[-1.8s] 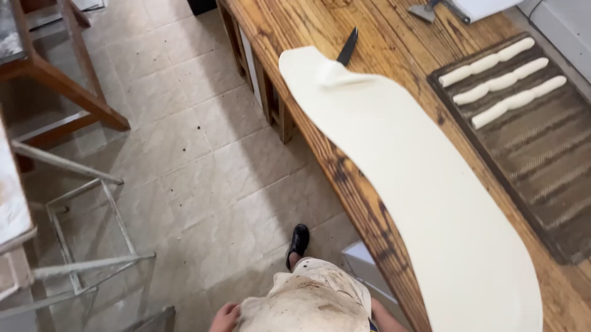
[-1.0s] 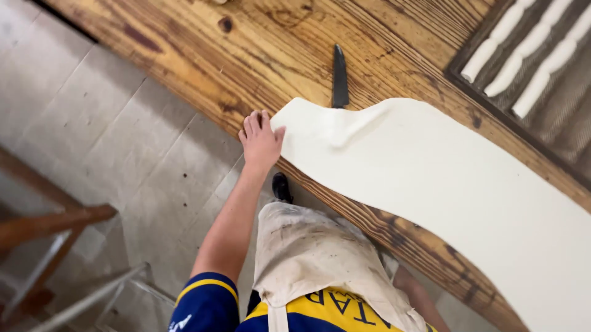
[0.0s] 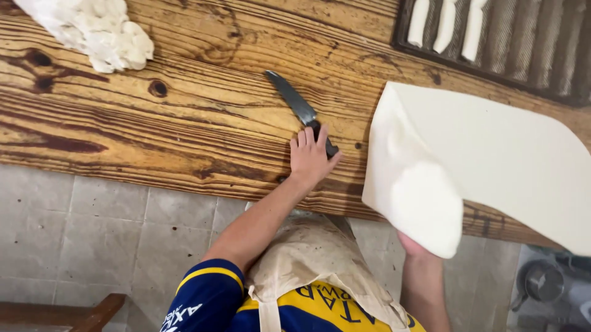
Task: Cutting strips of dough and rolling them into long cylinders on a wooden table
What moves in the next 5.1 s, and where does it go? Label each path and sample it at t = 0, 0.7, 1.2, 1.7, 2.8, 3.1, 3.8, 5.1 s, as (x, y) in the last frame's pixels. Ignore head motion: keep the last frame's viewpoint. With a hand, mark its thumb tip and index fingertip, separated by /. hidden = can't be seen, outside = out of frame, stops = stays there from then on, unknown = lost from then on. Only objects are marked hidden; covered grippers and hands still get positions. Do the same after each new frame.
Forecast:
large flat dough sheet: (480, 157) (436, 137) (436, 149) stops
dark-handled kitchen knife: (303, 112) (139, 63) (355, 146) (543, 224) outside outside outside outside
left hand: (339, 156)/(322, 129) (186, 124)/(173, 111) (336, 209)/(349, 186) (412, 212)/(418, 199) (575, 211)/(573, 205) outside outside (577, 130)/(565, 118)
right hand: (388, 236)/(390, 226) (263, 139)/(268, 122) (351, 175)/(339, 166) (528, 246)/(517, 234) outside outside outside outside

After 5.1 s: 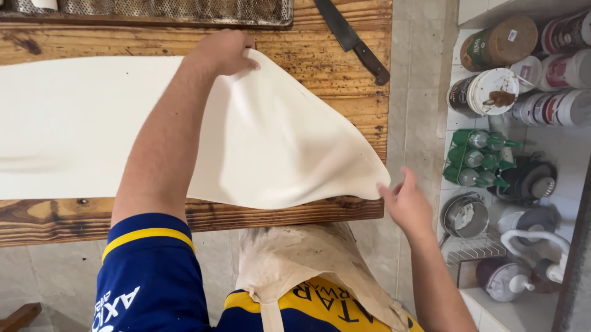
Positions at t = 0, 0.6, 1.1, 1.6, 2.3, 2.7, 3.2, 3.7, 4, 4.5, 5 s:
large flat dough sheet: (139, 127) (161, 127) (161, 122) (158, 126) (161, 117) (158, 114) (158, 106) (158, 106) (155, 95) (164, 107) (131, 120)
left hand: (258, 66)/(250, 51) (325, 210)/(330, 182) (331, 199)/(330, 193) (326, 213)/(334, 201) (329, 222)/(337, 206) (302, 229)/(307, 213) (146, 271)/(126, 255) (31, 273)/outside outside outside outside
right hand: (380, 184)/(400, 172) (352, 143)/(368, 128) (343, 196)/(343, 185) (369, 206)/(381, 186) (369, 201)/(377, 197) (374, 203)/(394, 199) (179, 244)/(172, 217) outside outside outside outside

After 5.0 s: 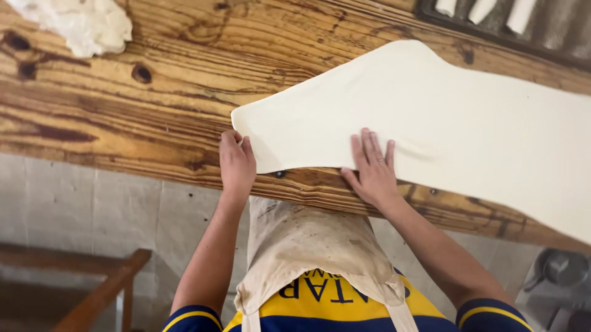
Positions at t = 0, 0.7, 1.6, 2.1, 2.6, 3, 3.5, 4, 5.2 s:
large flat dough sheet: (462, 129) (471, 133) (450, 129) (437, 128) (437, 128) (443, 125) (463, 131) (490, 134) (506, 127)
left hand: (245, 139)/(239, 139) (229, 118)/(214, 95) (313, 164)/(322, 155) (247, 154)/(254, 130) (256, 110)/(265, 82) (264, 121)/(271, 91) (315, 145)/(323, 115) (396, 185)/(410, 157) (504, 199)/(523, 178)
right hand: (339, 170)/(349, 137) (316, 162)/(326, 136) (368, 179)/(374, 164) (262, 161)/(258, 134) (281, 130)/(290, 98) (338, 127)/(360, 96) (388, 148)/(409, 122) (419, 184)/(430, 156) (517, 193)/(542, 171)

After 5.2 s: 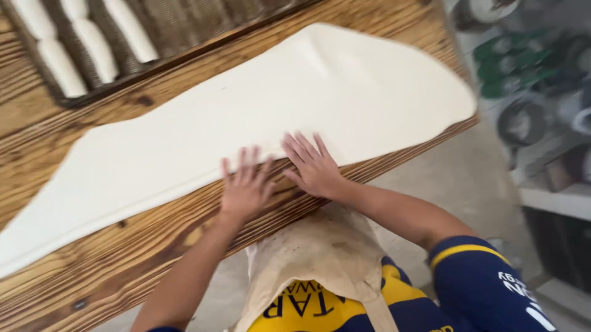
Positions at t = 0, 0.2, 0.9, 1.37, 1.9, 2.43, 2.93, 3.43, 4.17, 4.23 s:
large flat dough sheet: (249, 115) (245, 112) (245, 115) (235, 117) (235, 120) (230, 123) (229, 127) (231, 108) stops
left hand: (277, 182)/(275, 155) (296, 174)/(290, 145) (356, 156)/(353, 128) (391, 144)/(390, 115) (417, 138)/(424, 110) (427, 118)/(434, 88) (420, 119)/(425, 90) (239, 173)/(218, 160) (30, 250)/(4, 276) (28, 246)/outside
right hand: (284, 169)/(286, 137) (319, 139)/(325, 109) (382, 117)/(397, 84) (420, 113)/(424, 88) (431, 120)/(438, 91) (458, 77)/(470, 51) (443, 99)/(438, 77) (415, 7)/outside unknown

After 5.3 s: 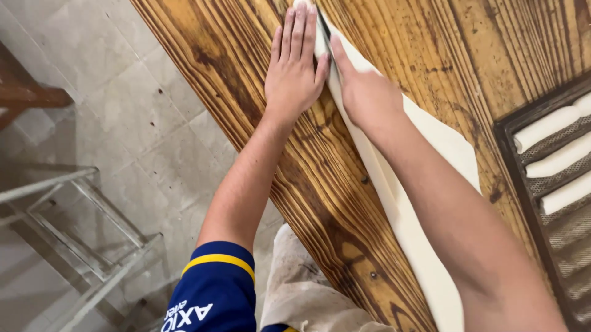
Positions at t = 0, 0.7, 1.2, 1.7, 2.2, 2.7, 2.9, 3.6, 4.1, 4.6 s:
dark-handled kitchen knife: (327, 32) (443, 270) outside outside outside outside outside outside outside outside
small dough offcut: hidden hidden hidden hidden outside outside outside (372, 329) hidden hidden
left hand: (328, 53)/(312, 13) (338, 104)/(333, 73) (420, 298)/(437, 283) outside outside outside outside outside outside outside
right hand: (360, 88)/(337, 40) (478, 315)/(435, 262) outside outside outside outside outside outside outside outside

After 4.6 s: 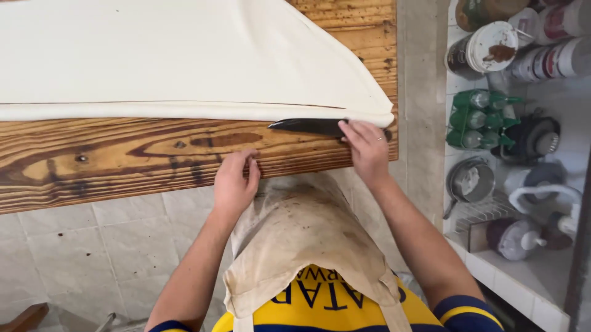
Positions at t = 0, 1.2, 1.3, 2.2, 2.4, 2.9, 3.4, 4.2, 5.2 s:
dark-handled kitchen knife: (328, 127) (189, 158) (176, 154) (132, 112) (135, 109) outside outside outside outside
left hand: (254, 161)/(256, 148) (113, 156)/(122, 149) (109, 159)/(117, 152) (51, 117)/outside (60, 111)/(1, 86) outside outside outside outside
right hand: (346, 136)/(340, 123) (189, 169)/(194, 127) (170, 171)/(180, 124) (152, 121)/(138, 108) (152, 122)/(140, 108) outside outside outside outside

